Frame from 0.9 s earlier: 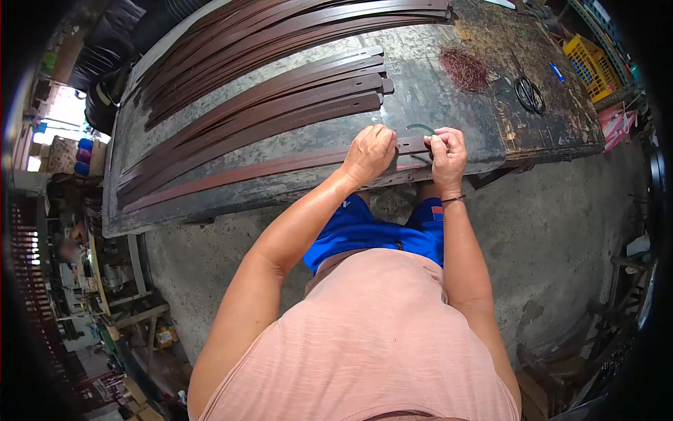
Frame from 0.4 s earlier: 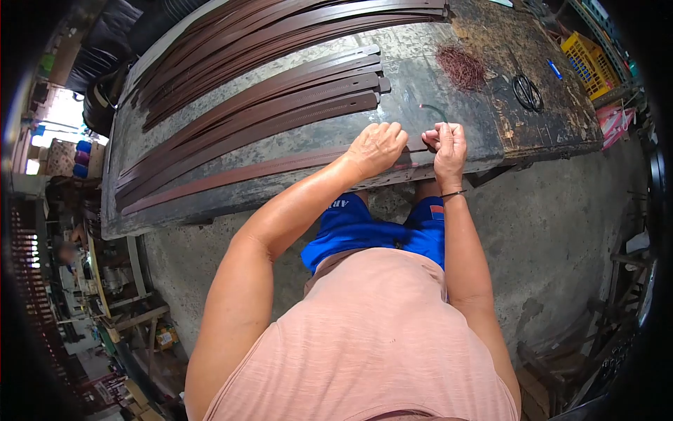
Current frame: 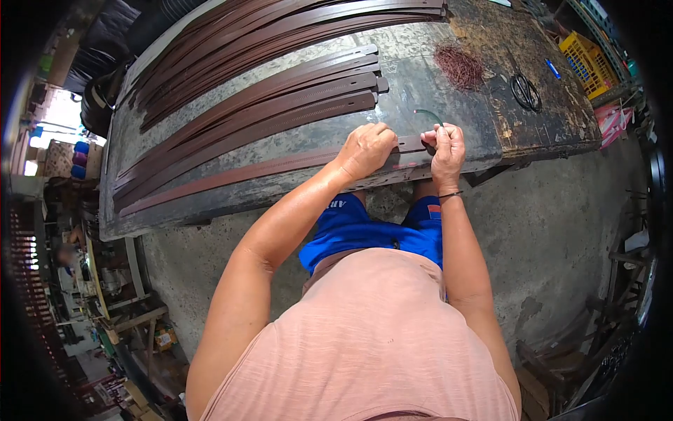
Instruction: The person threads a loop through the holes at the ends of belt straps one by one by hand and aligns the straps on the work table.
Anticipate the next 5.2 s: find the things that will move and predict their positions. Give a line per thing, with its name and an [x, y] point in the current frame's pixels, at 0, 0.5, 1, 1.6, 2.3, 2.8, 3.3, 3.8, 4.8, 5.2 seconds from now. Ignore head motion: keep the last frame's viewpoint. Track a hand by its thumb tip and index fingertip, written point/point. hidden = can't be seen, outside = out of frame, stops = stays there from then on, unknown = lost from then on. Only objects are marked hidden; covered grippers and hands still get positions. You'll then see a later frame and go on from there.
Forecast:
short dark green cord loop: [432, 115] [430, 121] [432, 118] [409, 139] [406, 141] [405, 141] [405, 140] [422, 128] [491, 257] [484, 265]
left hand: [391, 142]/[390, 139] [390, 140]/[388, 139] [394, 148]/[394, 147] [388, 145]/[387, 142] [388, 146]/[388, 141] [388, 144]/[387, 140] [375, 129]/[374, 128] [387, 145]/[390, 142] [433, 58]/[416, 73] outside
right hand: [440, 127]/[433, 133] [439, 130]/[434, 138] [441, 129]/[433, 136] [424, 143]/[426, 147] [421, 147]/[423, 148] [421, 147]/[423, 148] [420, 145]/[422, 147] [433, 138]/[433, 144] [495, 262]/[490, 263] [487, 269]/[483, 271]

